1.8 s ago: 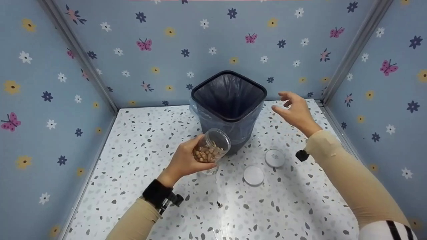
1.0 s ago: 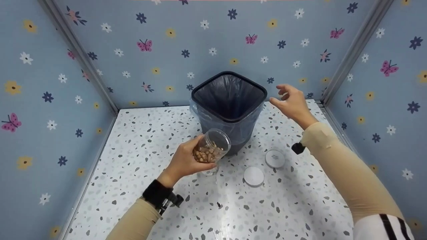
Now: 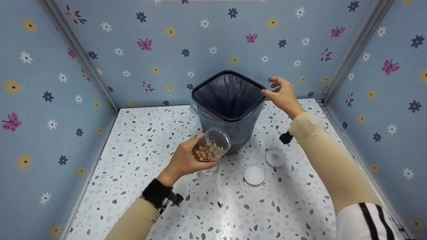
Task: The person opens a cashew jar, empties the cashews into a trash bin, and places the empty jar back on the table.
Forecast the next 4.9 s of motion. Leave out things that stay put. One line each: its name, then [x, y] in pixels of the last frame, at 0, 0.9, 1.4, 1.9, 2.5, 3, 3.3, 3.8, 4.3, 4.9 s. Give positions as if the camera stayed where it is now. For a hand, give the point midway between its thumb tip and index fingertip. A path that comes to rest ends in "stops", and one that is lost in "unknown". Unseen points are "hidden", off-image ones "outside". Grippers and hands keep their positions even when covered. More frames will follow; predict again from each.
clear plastic jar: [212, 145] [212, 145] [212, 145] [211, 145] [211, 142] [211, 137] [211, 134] [210, 128] [209, 120] [210, 110]
cashews: [207, 153] [206, 153] [206, 153] [206, 153] [206, 150] [205, 145] [205, 141] [204, 135] [203, 127] [204, 117]
left hand: [208, 147] [208, 147] [208, 146] [208, 146] [207, 143] [206, 139] [207, 136] [206, 129] [205, 122] [206, 112]

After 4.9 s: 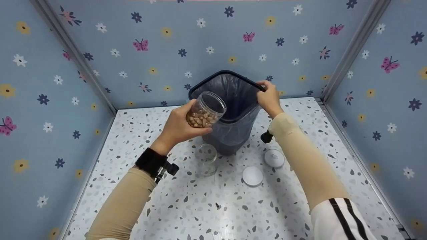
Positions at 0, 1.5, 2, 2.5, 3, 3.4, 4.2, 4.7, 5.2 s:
clear plastic jar: [206, 111] [201, 94] [199, 92] [200, 92] stops
cashews: [200, 118] [196, 100] [194, 97] [195, 97] [195, 96] [196, 94] [198, 94] stops
left hand: [202, 113] [196, 95] [193, 94] [193, 93] [193, 92] [193, 90] stops

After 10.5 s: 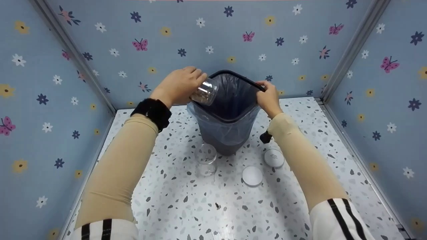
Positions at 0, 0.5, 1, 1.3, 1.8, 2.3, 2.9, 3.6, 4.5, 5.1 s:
cashews: [202, 96] [209, 102] [204, 98] [205, 98] [201, 93] [203, 96] hidden hidden hidden hidden

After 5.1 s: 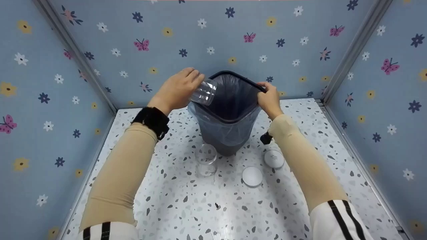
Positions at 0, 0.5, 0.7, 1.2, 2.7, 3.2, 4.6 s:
clear plastic jar: [203, 91] [202, 90] [201, 90] [200, 91] [197, 92] [194, 93] [185, 99]
left hand: [192, 80] [191, 83] [191, 84] [192, 86] [189, 89] [187, 90] [179, 97]

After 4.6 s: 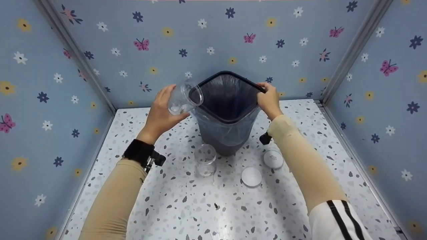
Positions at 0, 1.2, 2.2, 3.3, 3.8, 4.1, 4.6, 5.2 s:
clear plastic jar: [185, 99] [177, 109] [172, 117] [173, 128] [174, 132] [174, 134] [174, 139] [174, 145]
left hand: [179, 97] [171, 107] [167, 115] [168, 127] [170, 131] [169, 133] [169, 138] [170, 143]

